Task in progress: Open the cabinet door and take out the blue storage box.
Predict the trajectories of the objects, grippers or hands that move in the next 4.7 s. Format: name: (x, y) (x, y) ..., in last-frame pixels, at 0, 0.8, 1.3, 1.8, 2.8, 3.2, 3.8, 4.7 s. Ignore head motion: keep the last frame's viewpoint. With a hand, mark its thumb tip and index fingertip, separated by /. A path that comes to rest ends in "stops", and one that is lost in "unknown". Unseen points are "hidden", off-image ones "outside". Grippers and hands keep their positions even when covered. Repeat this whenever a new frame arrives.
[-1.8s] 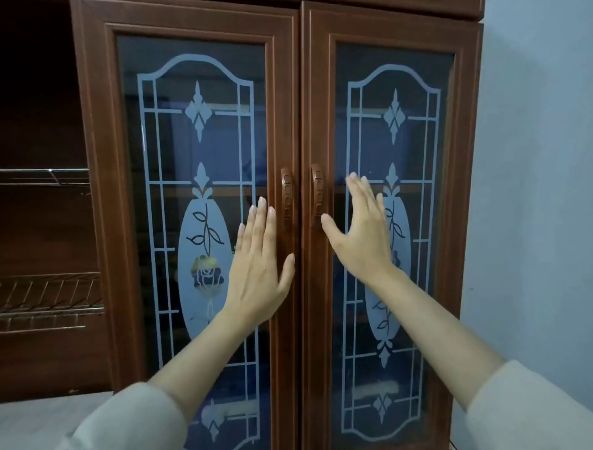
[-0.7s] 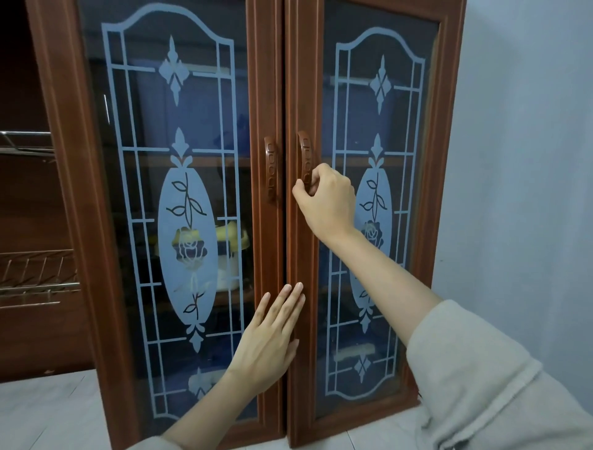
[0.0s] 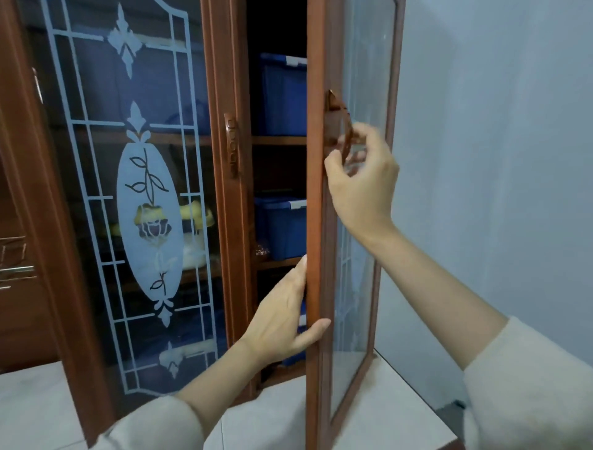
wooden cabinet door with etched glass: (357, 218) (464, 195) (466, 202) (467, 199) (411, 178) stops
wooden cabinet door with etched glass: (146, 204) (146, 204) (146, 204) (146, 204) (146, 204) (145, 195) (144, 201) (117, 225)
left hand: (334, 312)/(313, 246) (525, 334)/(505, 258) (527, 313)/(530, 261) (435, 270)/(428, 221) (207, 180)/(191, 146) (241, 161)/(221, 120) (238, 158)/(228, 155) (248, 190)/(243, 185)
right hand: (333, 147)/(343, 128) (524, 181)/(576, 98) (551, 211)/(582, 145) (510, 194)/(545, 121) (243, 264)/(258, 229) (234, 261)/(257, 219) (235, 266)/(264, 225) (203, 321)/(243, 266)

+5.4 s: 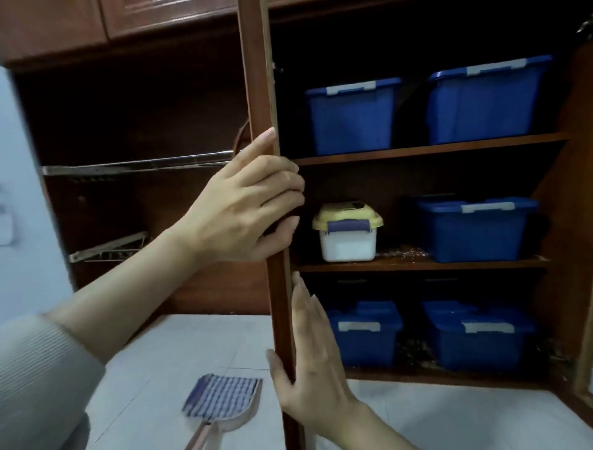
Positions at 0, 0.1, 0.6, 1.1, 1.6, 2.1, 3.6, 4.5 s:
wooden cabinet door with etched glass: (276, 251) (260, 253) (248, 242) (264, 243) (264, 371) stops
pink dustpan: (221, 418) (221, 418) (221, 418) (221, 418) (221, 418) (205, 420) outside outside
blue and white checked rag: (222, 396) (222, 396) (222, 396) (222, 396) (222, 396) (216, 395) outside outside
left hand: (294, 199)/(293, 194) (262, 202)/(263, 190) (183, 209)/(191, 192) (187, 237)/(205, 213) (166, 311)/(187, 279) (173, 386)/(178, 379) outside outside
right hand: (263, 347)/(297, 278) (240, 345)/(264, 283) (183, 338)/(190, 285) (189, 343)/(192, 292) (147, 375)/(155, 327) (188, 411)/(210, 401) outside outside

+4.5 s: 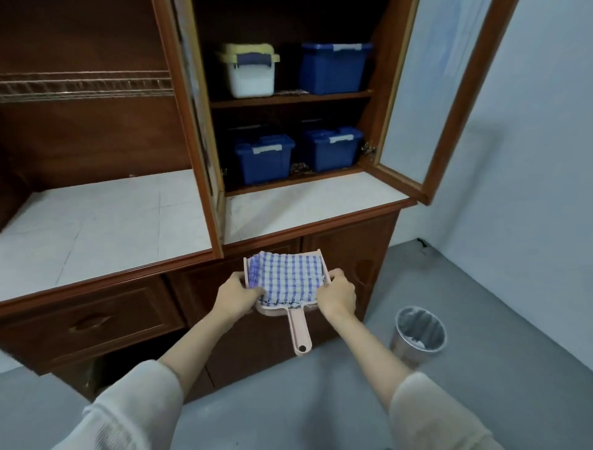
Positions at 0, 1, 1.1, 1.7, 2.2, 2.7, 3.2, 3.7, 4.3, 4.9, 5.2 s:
pink dustpan: (290, 304) (348, 217) (350, 211) (358, 198) stops
blue and white checked rag: (287, 278) (346, 200) (349, 196) (351, 184) stops
blue storage box with black handle: (334, 148) (334, 148) (334, 148) (334, 148) (334, 148) (334, 148) (333, 146) (328, 150) (333, 148) (337, 157) (338, 174)
left hand: (260, 288)/(249, 275) (330, 204)/(325, 191) (333, 198)/(325, 184) (340, 189)/(328, 179) (339, 187)/(330, 183) (324, 158)/(316, 164) (317, 137)/(302, 140) (305, 142)/(295, 144) (309, 147)/(301, 144) (304, 142)/(302, 149) (301, 157)/(300, 163)
right hand: (327, 283)/(326, 277) (377, 204)/(373, 199) (378, 200)/(374, 198) (377, 181)/(371, 181) (375, 182)/(371, 182) (362, 152)/(362, 150) (352, 140)/(361, 131) (358, 133)/(359, 137) (360, 131)/(358, 139) (375, 143)/(373, 153) (380, 162)/(376, 168)

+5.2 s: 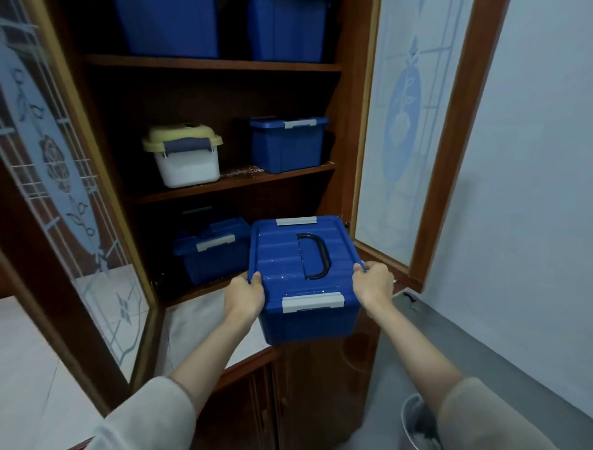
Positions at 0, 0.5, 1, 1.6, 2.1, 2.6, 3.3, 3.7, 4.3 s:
blue storage box with black handle: (306, 280) (306, 328) outside outside outside outside outside (5, 382) outside
left hand: (253, 269)/(255, 272) (240, 314)/(246, 315) outside outside outside outside outside outside outside
right hand: (358, 263)/(355, 275) (352, 303)/(355, 313) outside outside outside outside (31, 364)/(27, 366) (36, 349)/(44, 345) outside/(7, 362)

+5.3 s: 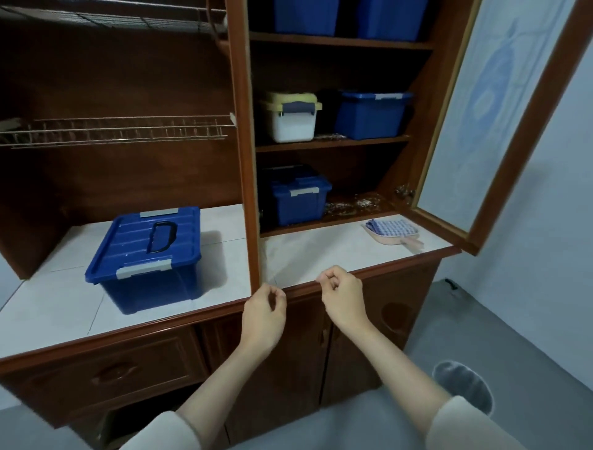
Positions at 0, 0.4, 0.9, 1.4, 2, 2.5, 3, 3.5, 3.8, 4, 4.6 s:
blue storage box with black handle: (298, 196) (298, 196) (298, 196) (298, 196) (300, 193) (305, 190) (326, 194) (350, 220) (367, 251) (376, 257) (365, 302)
left hand: (281, 289)/(285, 294) (304, 240)/(307, 243) (303, 230)/(306, 229) (287, 200)/(273, 197) (281, 185)/(265, 185) (279, 192)/(267, 186) (296, 192)/(286, 193) (316, 204)/(313, 209) (330, 227)/(332, 232) (337, 233)/(341, 237) (318, 264)/(324, 268)
right hand: (322, 275)/(316, 281) (343, 233)/(338, 236) (337, 210)/(335, 215) (331, 189)/(332, 187) (325, 180)/(325, 187) (331, 179)/(329, 182) (350, 187)/(362, 190) (381, 205)/(379, 213) (405, 234)/(402, 233) (414, 238)/(412, 238) (422, 283)/(419, 282)

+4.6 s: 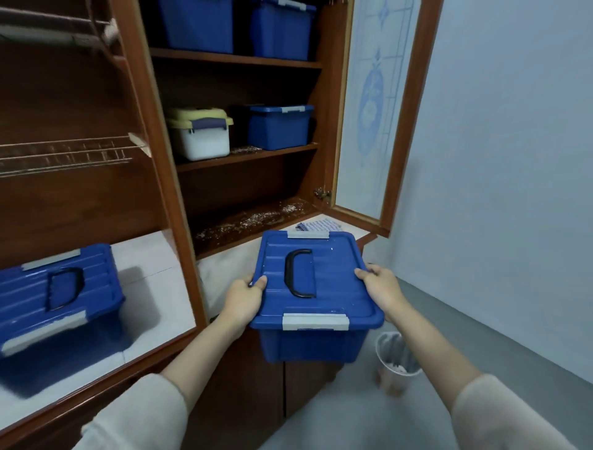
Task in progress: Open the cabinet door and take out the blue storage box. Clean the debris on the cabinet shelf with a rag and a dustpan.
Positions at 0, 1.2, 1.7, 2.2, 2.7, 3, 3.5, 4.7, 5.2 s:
blue storage box with black handle: (313, 299) (163, 384) (21, 316) (39, 250) (67, 264) (67, 264) (81, 268) (81, 268) hidden
left hand: (263, 274)/(269, 277) outside outside outside outside outside outside (289, 246)/(294, 251) (296, 234)/(302, 236)
right hand: (356, 269)/(354, 268) (204, 354)/(220, 330) (47, 279)/(56, 257) (62, 207)/(72, 194) (91, 222)/(95, 222) (92, 221)/(94, 216) (80, 204)/(77, 213) (374, 243)/(371, 250) (356, 223)/(353, 226)

